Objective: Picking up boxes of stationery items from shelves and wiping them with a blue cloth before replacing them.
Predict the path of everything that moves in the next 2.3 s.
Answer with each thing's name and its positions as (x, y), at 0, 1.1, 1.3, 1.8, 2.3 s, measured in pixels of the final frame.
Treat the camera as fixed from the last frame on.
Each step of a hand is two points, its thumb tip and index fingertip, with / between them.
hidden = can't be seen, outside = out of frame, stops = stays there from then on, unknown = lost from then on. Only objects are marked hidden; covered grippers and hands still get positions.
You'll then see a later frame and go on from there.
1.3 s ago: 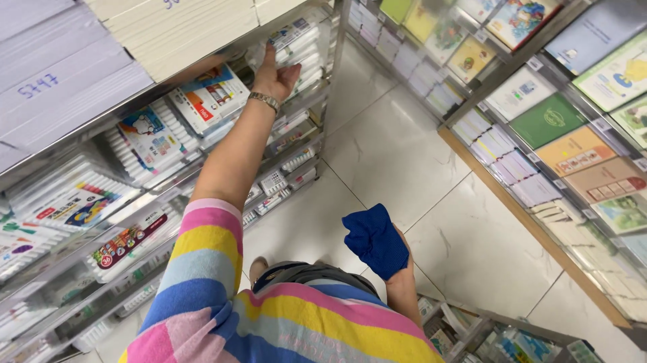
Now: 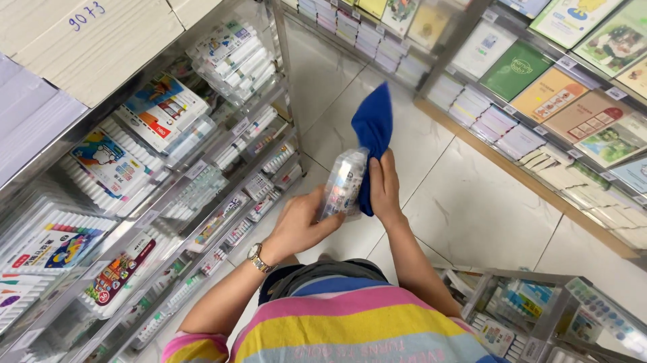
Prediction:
clear plastic marker case with handle: (344, 185) (346, 169) (348, 172) (261, 106) (238, 57)
blue cloth: (373, 131) (395, 183) (393, 153) (341, 176) (344, 186)
left hand: (339, 216)/(330, 196) (308, 177)/(317, 178) (311, 185)/(319, 185) (236, 128)/(238, 129) (209, 61)/(212, 61)
right hand: (370, 166)/(371, 145) (382, 159)/(359, 147) (398, 153)/(374, 141) (340, 167)/(336, 158) (358, 172)/(346, 168)

